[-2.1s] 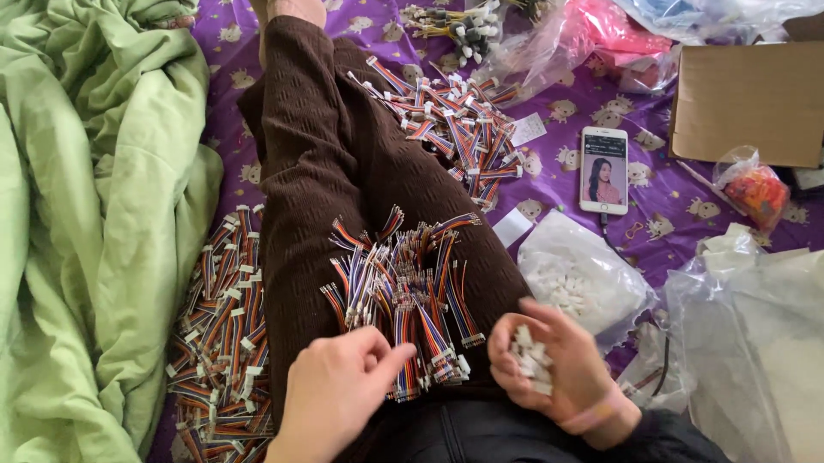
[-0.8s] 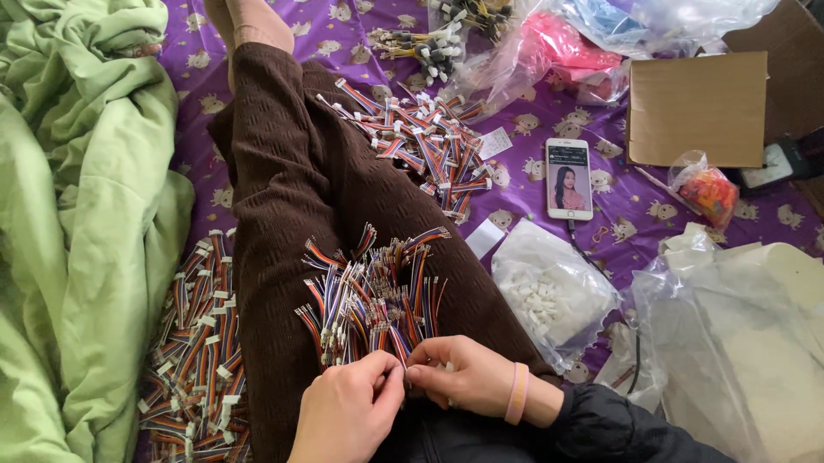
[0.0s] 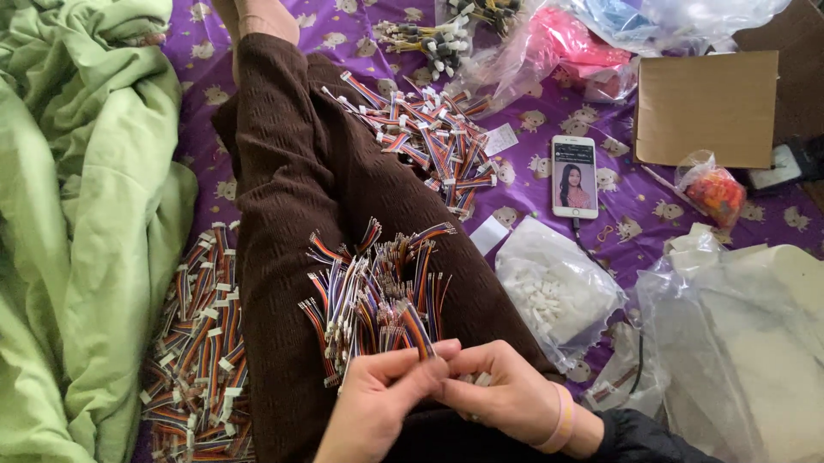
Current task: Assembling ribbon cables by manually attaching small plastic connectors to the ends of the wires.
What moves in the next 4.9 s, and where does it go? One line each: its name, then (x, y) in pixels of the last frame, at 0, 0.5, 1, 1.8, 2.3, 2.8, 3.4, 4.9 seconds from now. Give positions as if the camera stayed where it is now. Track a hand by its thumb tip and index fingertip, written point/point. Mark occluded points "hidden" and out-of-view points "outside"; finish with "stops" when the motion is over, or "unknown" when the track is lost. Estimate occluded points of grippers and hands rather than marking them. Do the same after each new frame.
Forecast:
handful of white plastic connectors: (479, 381) (491, 367) (482, 363) (473, 366) (475, 377) (485, 377) (483, 373) (500, 365)
multicolored ribbon cable: (418, 334) (431, 391) (434, 359) (429, 363) (426, 366) (424, 369) (430, 378) (410, 405)
left hand: (446, 365)/(458, 348) (454, 378)/(473, 379) (441, 359)/(445, 381) (430, 375)/(447, 380) (427, 380)/(439, 387) (428, 381)/(440, 388) (435, 394)/(447, 395) (443, 393)/(439, 420)
right hand: (428, 385)/(424, 401) (441, 338)/(431, 359) (438, 327)/(424, 346) (454, 340)/(431, 348) (435, 350)/(425, 357) (440, 361)/(429, 349) (441, 366)/(435, 351) (461, 374)/(453, 368)

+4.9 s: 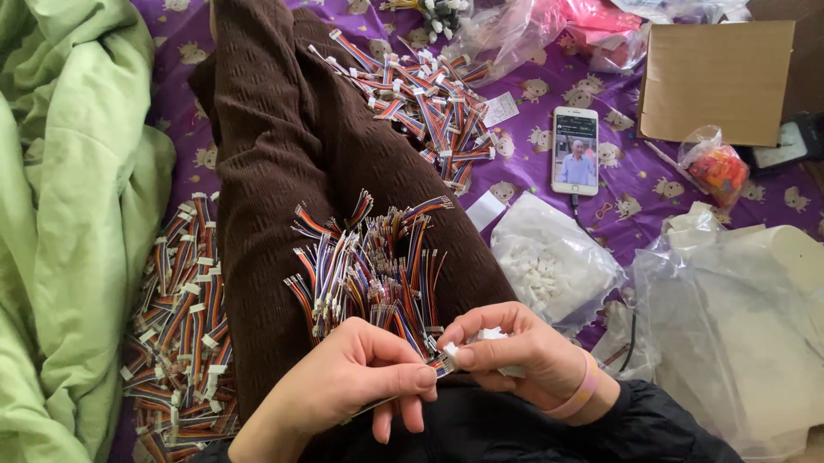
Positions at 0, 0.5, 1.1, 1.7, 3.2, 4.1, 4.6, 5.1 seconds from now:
handful of white plastic connectors: (497, 347) (491, 344) (482, 337) (476, 344) (474, 335) (478, 331) (494, 326) (475, 380)
multicolored ribbon cable: (402, 388) (399, 387) (424, 360) (418, 360) (407, 356) (422, 352) (303, 180) (323, 191)
left hand: (437, 377)/(432, 405) (432, 376)/(426, 400) (430, 373)/(409, 399) (427, 361)/(416, 382) (412, 346)/(406, 360) (418, 342)/(406, 352) (381, 301)/(340, 311) (389, 340)/(382, 369)
right hand: (456, 357)/(448, 350) (452, 359)/(440, 350) (439, 352)/(435, 349) (432, 355)/(432, 353) (433, 345)/(428, 343) (435, 343)/(435, 342) (471, 279)/(453, 304) (427, 351)/(402, 362)

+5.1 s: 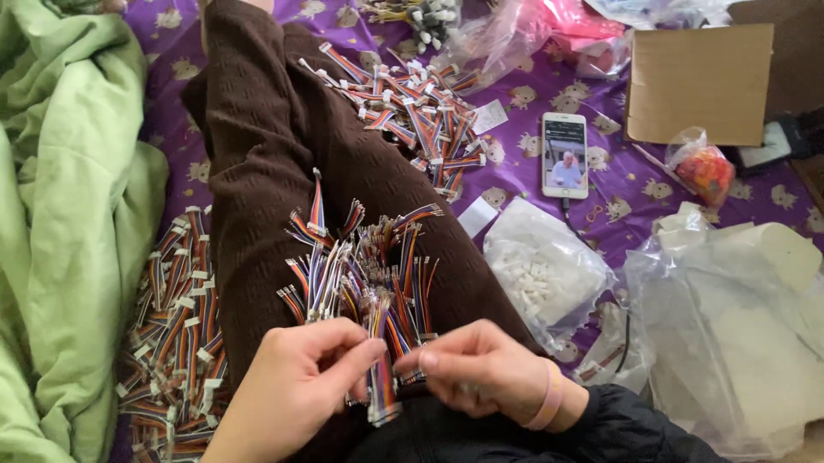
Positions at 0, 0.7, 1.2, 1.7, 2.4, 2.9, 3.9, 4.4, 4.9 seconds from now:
handful of white plastic connectors: (469, 386) (477, 378) (466, 371) (493, 329) (467, 354) (473, 366) (486, 356) stops
multicolored ribbon cable: (380, 360) (417, 333) (405, 330) (422, 392) (427, 345) (426, 358) (380, 398) (379, 398) (387, 398)
left hand: (382, 349)/(376, 378) (422, 348)/(442, 350) (405, 324)/(431, 307) (447, 379)/(464, 387) (432, 356)/(445, 364) (431, 373)/(441, 385) (424, 387)/(415, 409) (423, 389)/(417, 408) (425, 387)/(420, 405)
right hand: (420, 358)/(396, 370) (430, 362)/(426, 406) (419, 377)/(407, 393) (437, 328)/(421, 347) (447, 327)/(409, 323) (437, 344)/(431, 338) (442, 361)/(432, 357) (445, 369)/(435, 361) (442, 355)/(437, 350)

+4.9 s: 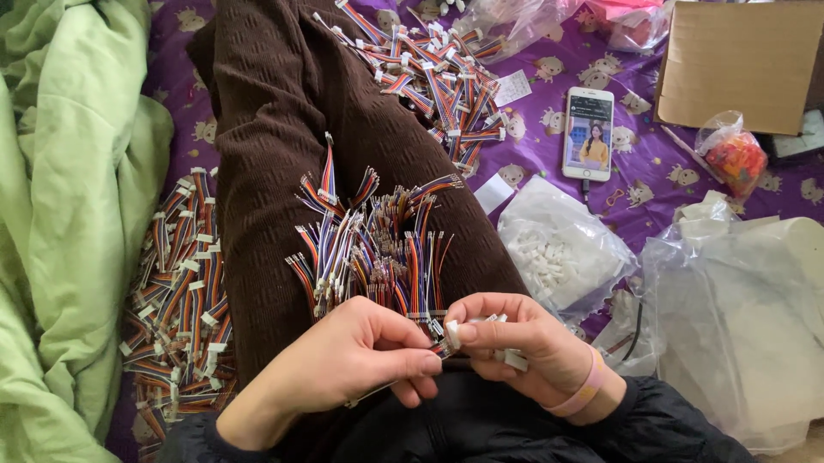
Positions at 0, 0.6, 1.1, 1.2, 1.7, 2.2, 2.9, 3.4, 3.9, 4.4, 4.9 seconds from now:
handful of white plastic connectors: (505, 342) (505, 336) (496, 332) (494, 332) (495, 328) stops
multicolored ribbon cable: (399, 376) (430, 344) (391, 380) (391, 379) (392, 376) (427, 348) (399, 364) (427, 346) (429, 339) (416, 348) (432, 339)
left hand: (441, 367)/(434, 384) (438, 357)/(441, 377) (438, 367)/(433, 388) (438, 367)/(436, 385) (440, 364)/(433, 383) (440, 360)/(438, 380) (439, 356)/(433, 377) (438, 358)/(436, 374) (440, 352)/(427, 378) (433, 325)/(433, 353) (436, 351)/(419, 386)

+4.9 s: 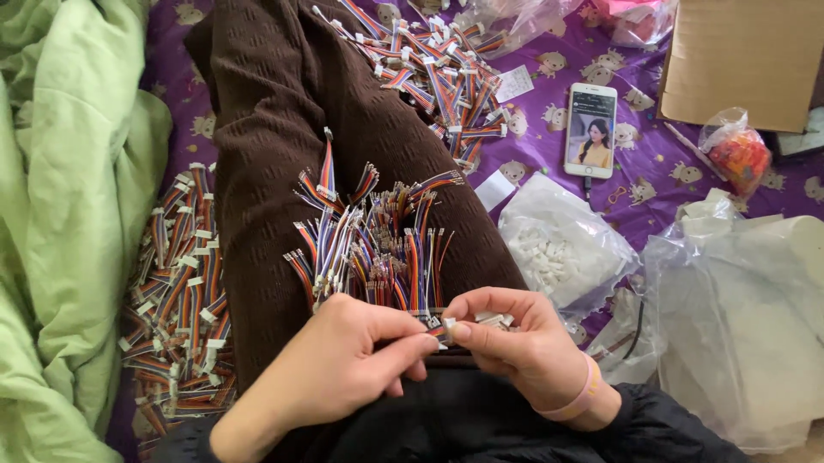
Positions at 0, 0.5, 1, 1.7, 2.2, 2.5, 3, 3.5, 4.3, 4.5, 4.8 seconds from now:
handful of white plastic connectors: (496, 322) (487, 324) (486, 326) (495, 326) (503, 326) (491, 329) (499, 314) (509, 298) (510, 339) (505, 342) (497, 320)
multicolored ribbon cable: (431, 336) (430, 329) (432, 323) (295, 112) stops
multicolored ribbon cable: hidden hidden hidden hidden (450, 272) (444, 279) (431, 321) (438, 329) (449, 332) (444, 331) (443, 343)
left hand: (436, 348)/(419, 382) (435, 349)/(414, 378) (434, 331)/(413, 363) (441, 323)/(405, 310) (453, 302)/(430, 313) (458, 319)/(481, 293) (434, 293)/(457, 281) (462, 319)/(469, 332) (454, 342)/(466, 353) (447, 342)/(462, 346) (445, 352)/(456, 362)
right hand: (452, 330)/(450, 325) (443, 327)/(438, 319) (443, 326)/(439, 319) (452, 305)/(449, 319) (450, 325)/(471, 362) (445, 329)/(446, 351) (451, 333)/(511, 346) (459, 281)/(448, 298) (464, 305)/(453, 304) (449, 318)/(444, 320) (456, 331)/(448, 329)

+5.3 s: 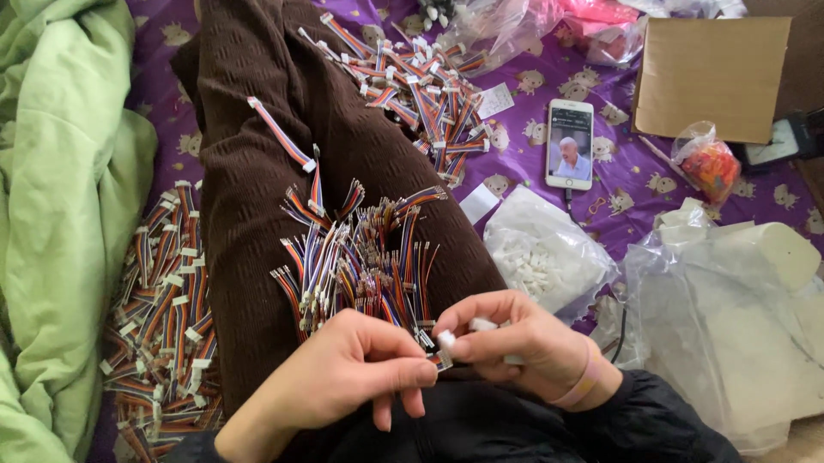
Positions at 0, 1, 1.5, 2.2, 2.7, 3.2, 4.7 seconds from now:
handful of white plastic connectors: (494, 338) (488, 331) (481, 341) (484, 334) (485, 333) (479, 332) (504, 353)
multicolored ribbon cable: (429, 364) (421, 350) (415, 352) (422, 350) (421, 350) (419, 339) (284, 169)
left hand: (434, 374)/(428, 396) (429, 362)/(417, 391) (423, 359)/(411, 384) (421, 342)/(403, 380) (419, 342)/(386, 378) (424, 340)/(402, 382) (443, 309)/(449, 326)
right hand: (452, 349)/(440, 336) (443, 350)/(439, 342) (431, 359)/(427, 348) (439, 348)/(436, 340) (441, 347)/(438, 340) (435, 340)/(435, 331) (462, 323)/(458, 346)

